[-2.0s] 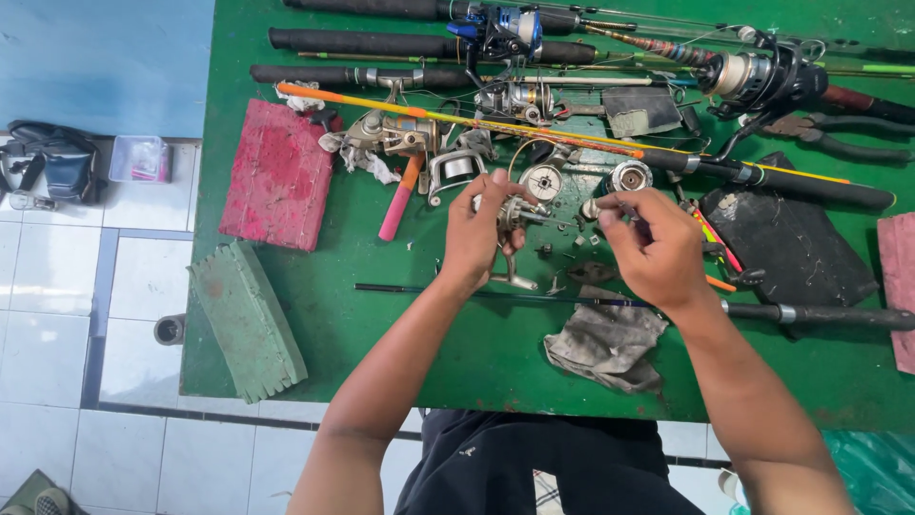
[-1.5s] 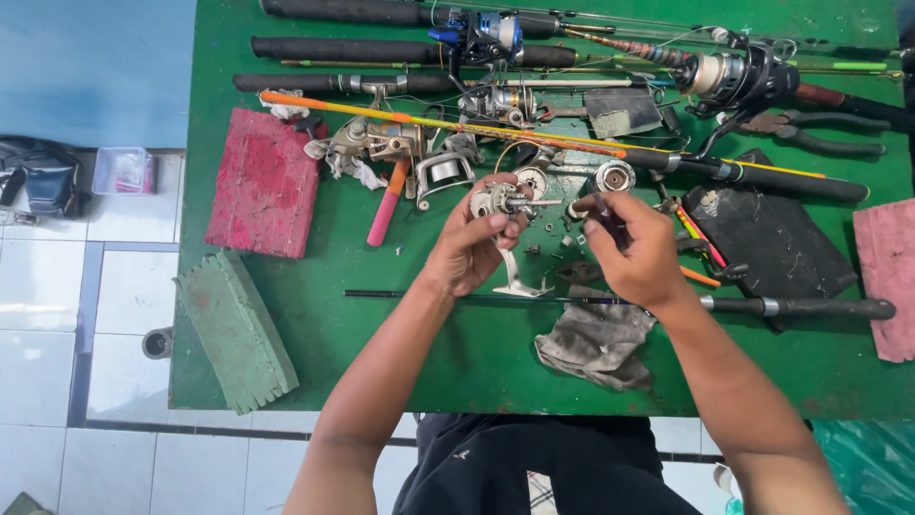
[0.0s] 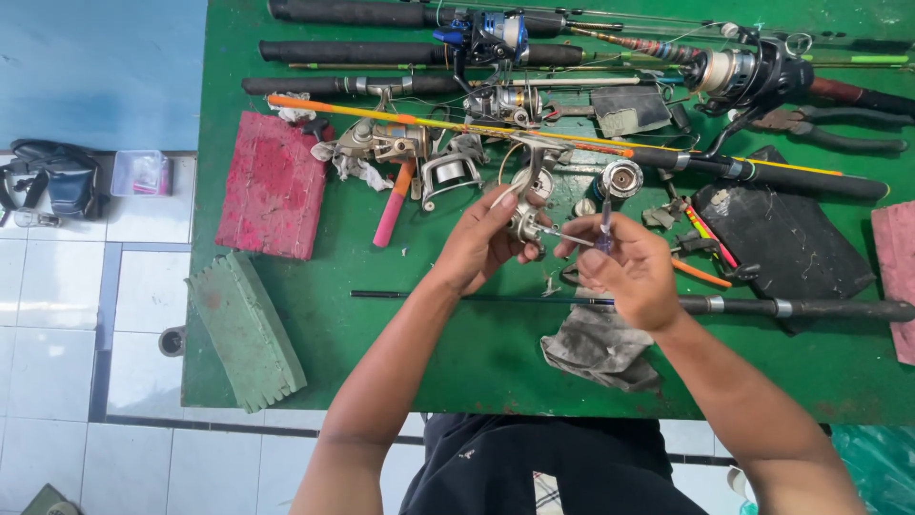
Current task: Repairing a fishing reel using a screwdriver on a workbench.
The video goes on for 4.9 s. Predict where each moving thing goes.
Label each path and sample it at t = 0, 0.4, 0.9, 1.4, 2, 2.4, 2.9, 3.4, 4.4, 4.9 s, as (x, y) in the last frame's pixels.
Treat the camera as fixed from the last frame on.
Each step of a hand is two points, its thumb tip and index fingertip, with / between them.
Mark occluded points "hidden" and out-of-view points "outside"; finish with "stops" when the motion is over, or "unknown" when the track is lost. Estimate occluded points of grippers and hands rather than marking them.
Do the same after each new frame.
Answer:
silver fishing reel body: (522, 219) (497, 214) (478, 220) (486, 227) (488, 224) (485, 226) (480, 224) (482, 223) (479, 213) (476, 213)
purple-handled screwdriver: (605, 229) (593, 224) (544, 265) (537, 261) (540, 263) (526, 265) (509, 256) (532, 266) (537, 255) (529, 256)
left hand: (510, 196)/(537, 198) (485, 187)/(510, 193) (458, 178)/(484, 204) (474, 187)/(495, 215) (472, 182)/(498, 209) (475, 194)/(489, 212) (468, 192)/(481, 204) (473, 180)/(487, 200) (451, 168)/(495, 195) (449, 166)/(487, 194)
right hand: (582, 255)/(571, 230) (592, 239)/(573, 200) (551, 271)/(524, 242) (548, 269)/(517, 245) (549, 265)/(518, 243) (539, 271)/(518, 255) (529, 268)/(504, 254) (533, 269)/(509, 250) (538, 264)/(521, 236) (547, 267)/(516, 242)

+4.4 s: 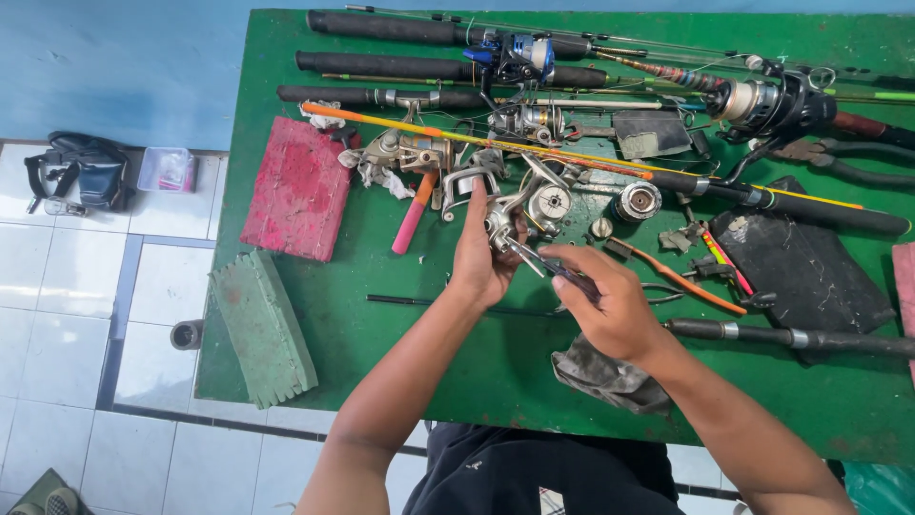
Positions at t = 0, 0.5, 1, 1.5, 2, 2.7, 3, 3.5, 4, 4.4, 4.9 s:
silver fishing reel body: (500, 225) (498, 225) (498, 231) (499, 228) (500, 230) (513, 228) (514, 230) (515, 227) (518, 226) (520, 224) (513, 221)
purple-handled screwdriver: (558, 269) (549, 270) (541, 275) (545, 269) (550, 266) (573, 262) (571, 260) (571, 260) (581, 257) stops
left hand: (476, 180)/(517, 208) (475, 178)/(510, 207) (483, 194)/(509, 215) (487, 194)/(507, 212) (489, 187)/(517, 208) (495, 187)/(532, 212) (502, 195)/(534, 211) (499, 194)/(533, 208) (502, 195)/(537, 205) (505, 197)/(532, 204) (489, 192)/(532, 204)
right hand: (558, 277)/(542, 250) (566, 281)/(536, 255) (555, 281)/(531, 261) (547, 271)/(526, 262) (569, 270)/(555, 278) (568, 256)/(561, 245) (578, 256)/(564, 255) (567, 260)/(565, 253) (583, 247)/(571, 252) (586, 248)/(587, 241) (593, 249)/(578, 256)

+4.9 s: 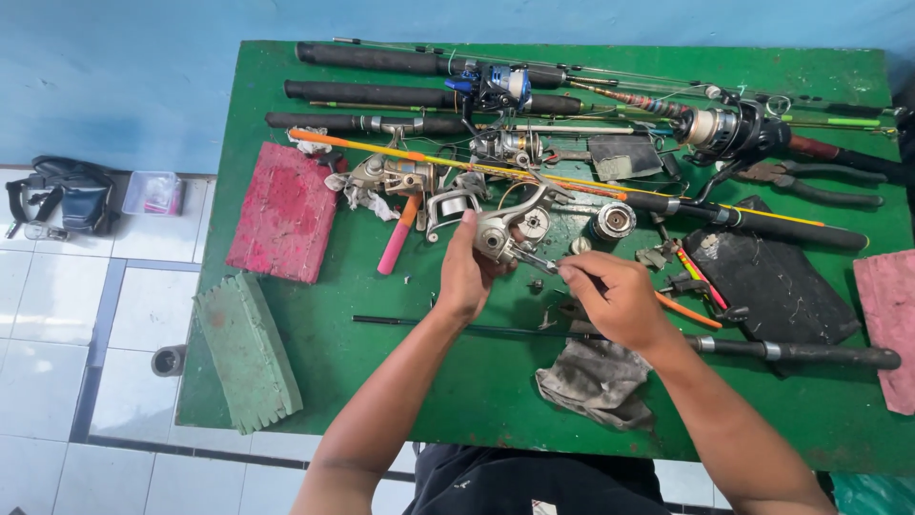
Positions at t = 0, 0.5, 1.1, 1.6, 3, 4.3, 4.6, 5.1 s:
purple-handled screwdriver: (558, 267) (550, 271) (553, 270) (553, 269) (575, 259) (583, 259) (595, 261) (584, 267)
left hand: (471, 210)/(511, 221) (469, 228)/(495, 243) (472, 220)/(504, 229) (476, 221)/(506, 230) (471, 215)/(505, 219) (477, 212)/(508, 212) (501, 222)/(522, 211) (495, 230)/(519, 213)
right hand: (567, 260)/(554, 268) (551, 271)/(548, 270) (555, 267)/(552, 270) (560, 263)/(553, 274) (577, 253)/(566, 245) (582, 258)/(575, 252) (598, 259)/(586, 254) (580, 271)/(579, 258)

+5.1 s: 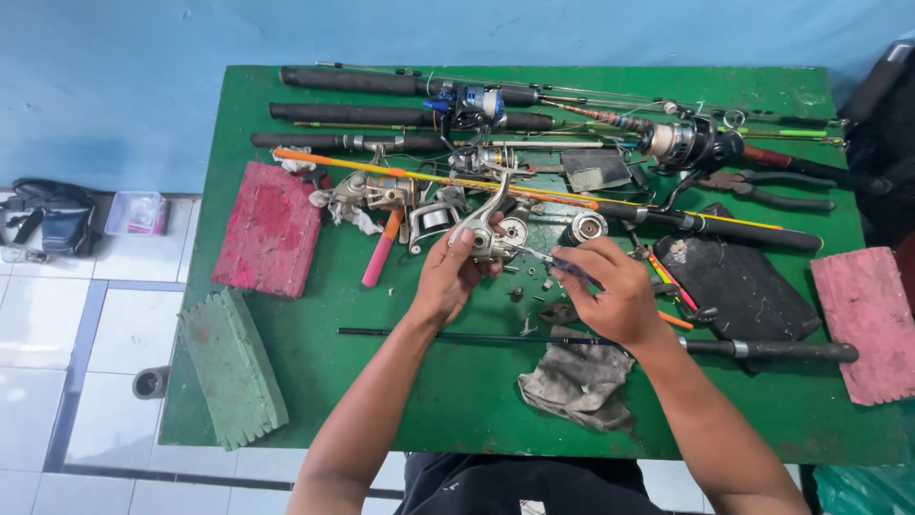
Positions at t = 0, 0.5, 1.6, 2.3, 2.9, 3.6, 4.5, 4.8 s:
silver fishing reel body: (479, 239) (488, 247) (486, 243) (487, 241) (499, 245) (513, 262) (493, 243) (454, 226)
purple-handled screwdriver: (556, 262) (562, 261) (565, 249) (571, 246) (566, 255) (553, 269) (596, 242) (577, 252)
left hand: (471, 230)/(494, 214) (481, 235)/(501, 220) (481, 233)/(499, 224) (483, 230)/(501, 221) (502, 248)/(515, 231) (517, 263)/(533, 245) (482, 237)/(502, 220) (430, 212)/(463, 197)
right hand: (553, 266)/(551, 253) (564, 259)/(558, 252) (561, 254)/(566, 241) (566, 251)/(570, 234) (553, 255)/(550, 250) (547, 265)/(544, 258) (585, 242)/(586, 244) (570, 252)/(569, 249)

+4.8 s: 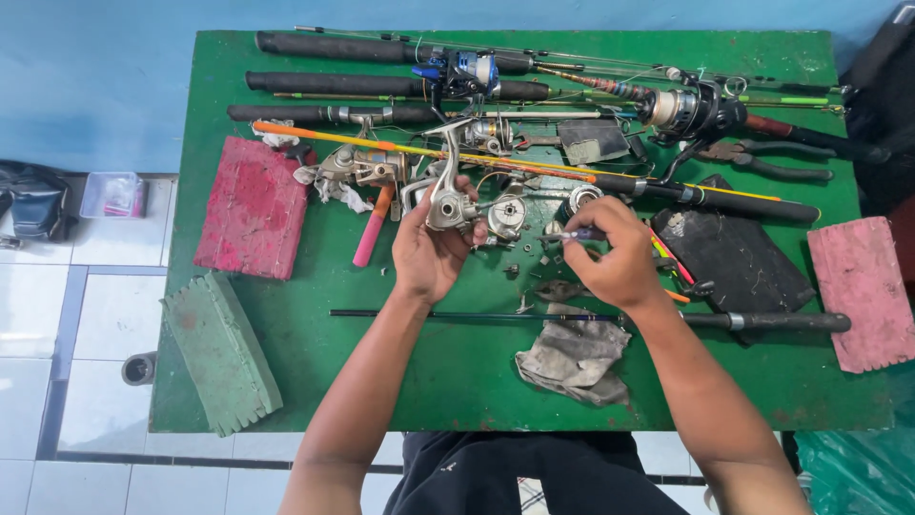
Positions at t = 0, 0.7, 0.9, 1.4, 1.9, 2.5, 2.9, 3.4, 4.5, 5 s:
silver fishing reel body: (450, 209) (487, 214) (489, 213) (495, 225) (494, 227) (485, 222) (475, 218) (474, 221) (460, 218) (467, 222)
purple-handled screwdriver: (578, 235) (532, 262) (532, 264) (529, 267) (577, 251) (556, 254) (537, 249) (561, 225) (516, 265) (526, 258)
left hand: (425, 195)/(459, 177) (468, 230)/(484, 179) (471, 237)/(485, 183) (493, 251)/(503, 187) (504, 246)/(504, 201) (481, 223)/(498, 191) (430, 210)/(484, 169) (453, 226)/(482, 168) (426, 200)/(475, 182) (480, 235)/(490, 180)
right hand: (570, 234)/(570, 231) (538, 257)/(541, 249) (538, 258)/(540, 251) (538, 261)/(541, 257) (547, 237)/(557, 234) (542, 259)/(540, 228) (551, 258)/(533, 240) (574, 238)/(559, 219) (529, 277)/(505, 252) (541, 272)/(518, 243)

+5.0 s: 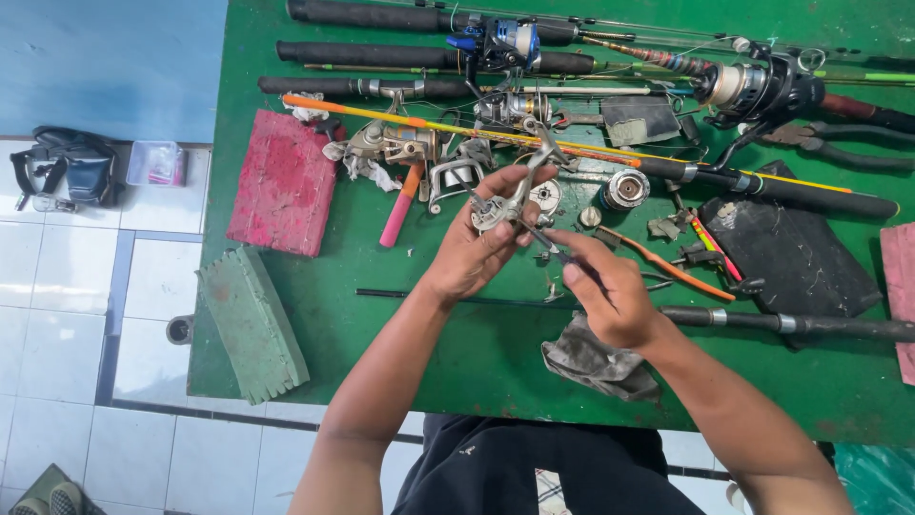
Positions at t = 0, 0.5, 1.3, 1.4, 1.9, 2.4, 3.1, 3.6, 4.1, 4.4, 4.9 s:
silver fishing reel body: (496, 213) (497, 229) (500, 233) (500, 232) (501, 243) (502, 245) (504, 238) stops
purple-handled screwdriver: (559, 253) (561, 255) (556, 256) (555, 256) (549, 268) (544, 270) (556, 267) (547, 257) (560, 259) stops
left hand: (510, 229)/(523, 168) (533, 246)/(524, 171) (523, 247)/(532, 169) (523, 247)/(534, 170) (517, 258)/(544, 180) (517, 258)/(549, 190) (518, 249)/(544, 180) (519, 247)/(538, 174) stops
right hand: (575, 269)/(551, 236) (574, 270)/(546, 242) (572, 267)/(543, 248) (573, 265)/(541, 246) (561, 280)/(527, 243) (552, 275)/(531, 253) (560, 269)/(547, 246) (556, 263)/(545, 243) (560, 260)/(547, 245) (554, 257)/(551, 246) (564, 255)/(554, 244)

